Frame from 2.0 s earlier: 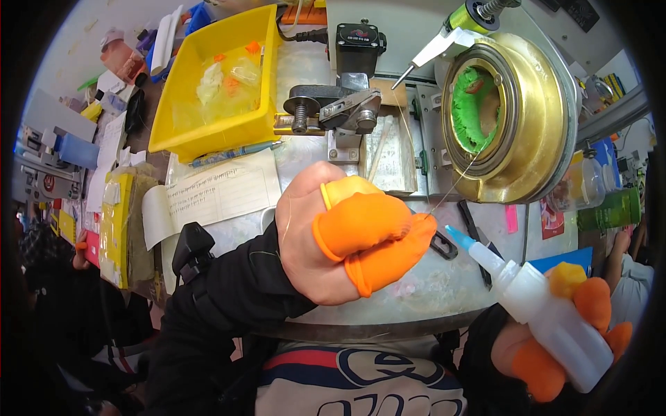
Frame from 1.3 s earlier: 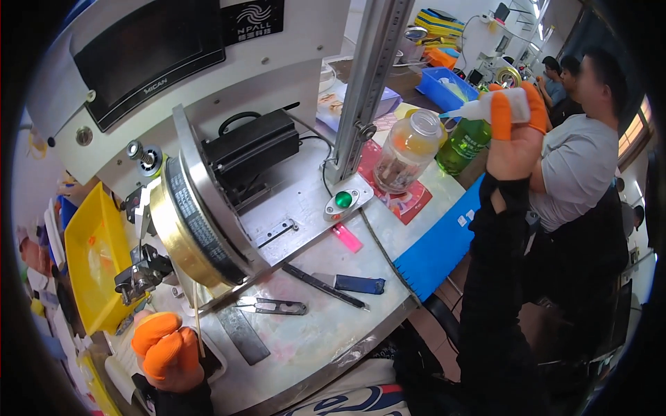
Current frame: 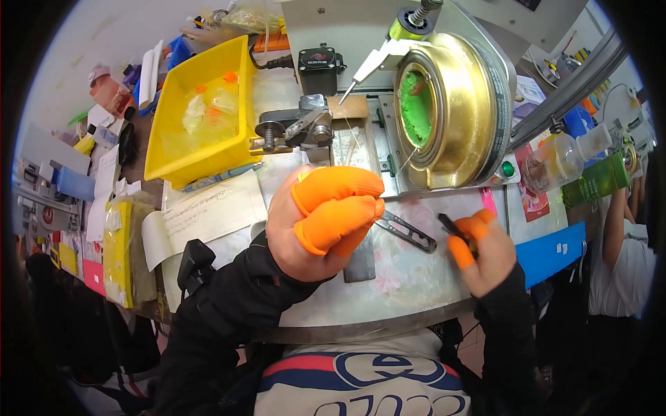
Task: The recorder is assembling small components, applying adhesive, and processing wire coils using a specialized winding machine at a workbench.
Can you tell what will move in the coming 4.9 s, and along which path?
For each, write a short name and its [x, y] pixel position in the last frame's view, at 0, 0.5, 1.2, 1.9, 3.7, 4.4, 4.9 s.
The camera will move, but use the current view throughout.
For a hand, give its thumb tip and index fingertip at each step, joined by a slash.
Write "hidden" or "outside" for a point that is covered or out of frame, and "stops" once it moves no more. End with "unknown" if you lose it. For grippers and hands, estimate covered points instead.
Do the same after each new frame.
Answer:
black-handled cutting blade: [458, 232] [515, 253] [505, 229] [503, 230] [470, 232] stops
left hand: [368, 209]/[378, 201] [367, 217]/[386, 222] [371, 228]/[374, 216] [374, 226]/[373, 205] [403, 130]/[418, 101] [464, 265]/[478, 233] [431, 244]/[471, 234]
right hand: [458, 242]/[463, 228] [515, 261]/[510, 234] [544, 260]/[508, 185] [529, 277]/[497, 194] [447, 127]/[434, 115] [488, 236]/[497, 221] [467, 258]/[488, 245]

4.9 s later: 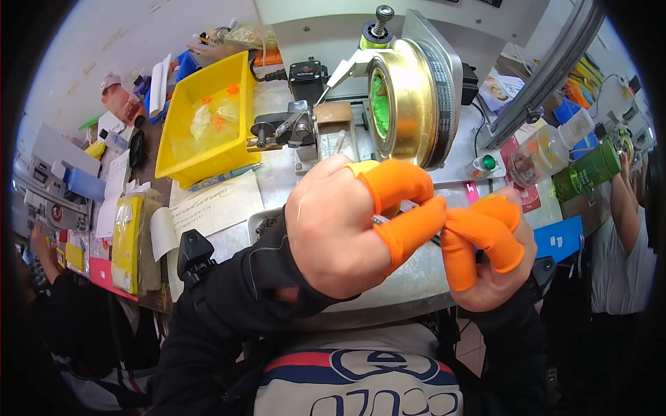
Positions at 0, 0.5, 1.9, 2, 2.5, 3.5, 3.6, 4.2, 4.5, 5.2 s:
small metal hook with thin line: hidden [436, 219] hidden hidden hidden hidden hidden [387, 156] [371, 140] [361, 133]
left hand: [398, 221]/[429, 206] [392, 221]/[422, 211] [264, 105]/[253, 88] [262, 108]/[249, 90] [387, 164]/[392, 122] [401, 218]/[413, 195] [401, 218]/[411, 195] [370, 174]/[381, 144] [351, 158]/[356, 128] [340, 152]/[344, 127]

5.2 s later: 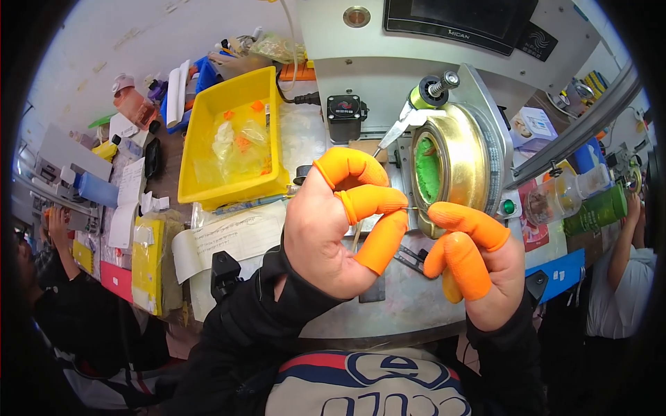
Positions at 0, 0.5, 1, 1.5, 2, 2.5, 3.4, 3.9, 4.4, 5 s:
small metal hook with thin line: [413, 208] [410, 198] [452, 267] [480, 324] hidden hidden hidden hidden hidden hidden
left hand: [389, 220]/[398, 201] [388, 213]/[395, 193] [408, 260]/[438, 247] [450, 319]/[489, 313] [537, 358]/[572, 345] [565, 291]/[578, 285] [555, 293]/[565, 284] [551, 322]/[586, 293] [273, 316]/[246, 306] [237, 273]/[228, 244]
right hand: [446, 249]/[431, 219] [443, 249]/[428, 219] [448, 271]/[455, 254] [483, 339]/[498, 329] unknown

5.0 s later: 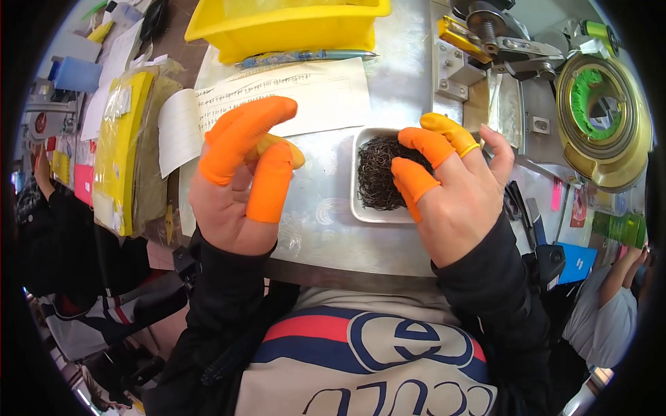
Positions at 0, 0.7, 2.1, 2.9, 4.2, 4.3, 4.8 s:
small dark metal hook: hidden [427, 164] [441, 178] [431, 176] hidden hidden hidden
left hand: [276, 160]/[274, 101] [406, 204]/[411, 160] [421, 185]/[425, 160] [414, 180]/[418, 165] [597, 210]/[614, 203] [611, 158]/[623, 142] [546, 27]/[556, 11]
right hand: [411, 183]/[404, 163] [431, 185]/[437, 168] [437, 196]/[449, 177] [443, 184]/[455, 141] [550, 255]/[588, 191] [547, 220]/[569, 152] [535, 68]/[521, 44]

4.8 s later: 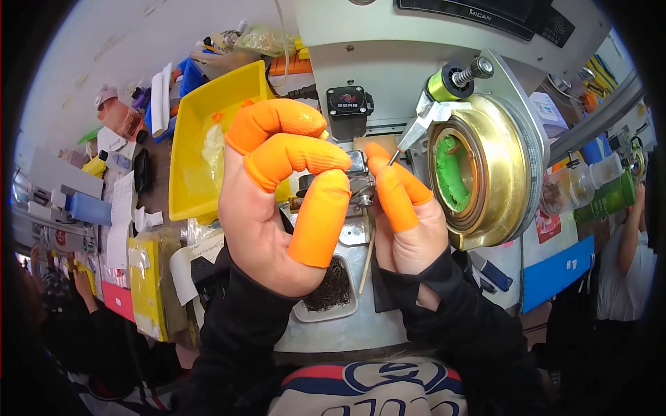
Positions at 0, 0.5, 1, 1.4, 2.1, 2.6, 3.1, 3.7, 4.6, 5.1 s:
left hand: [332, 181]/[330, 163] [303, 212]/[313, 185] [316, 161]/[317, 142] [365, 194]/[365, 181] [332, 180]/[352, 150] [336, 184]/[351, 157] [343, 187]/[359, 170] [344, 185]/[359, 169] [346, 179]/[366, 167] [276, 192]/[247, 135]
right hand: [380, 181]/[372, 157] [384, 226]/[381, 213] [370, 252]/[383, 212] [384, 198]/[381, 185] [382, 184]/[378, 180] [375, 184]/[373, 184] [371, 183]/[372, 184] [377, 178]/[377, 174] [331, 205]/[365, 140] [365, 294]/[394, 228]

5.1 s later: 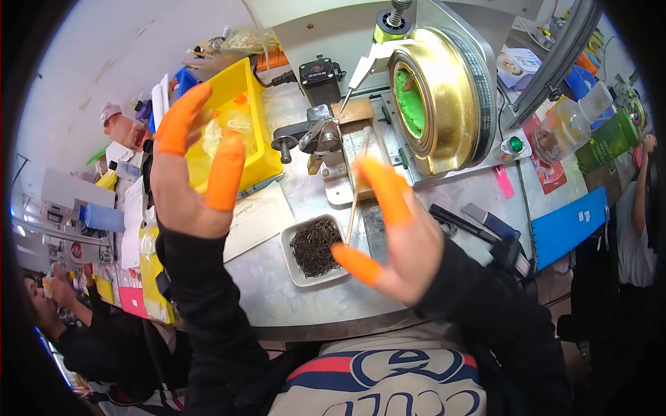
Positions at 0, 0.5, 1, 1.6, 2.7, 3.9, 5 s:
left hand: [249, 142]/[223, 100] [312, 192]/[307, 175] [327, 224]/[310, 215] [565, 272]/[590, 259] [556, 252]/[570, 244] [341, 281]/[319, 245] [291, 218]/[292, 190]
right hand: [352, 244]/[364, 168] [465, 300]/[466, 294] [512, 281]/[525, 278] [565, 257]/[567, 248] [566, 247]/[568, 243] unknown

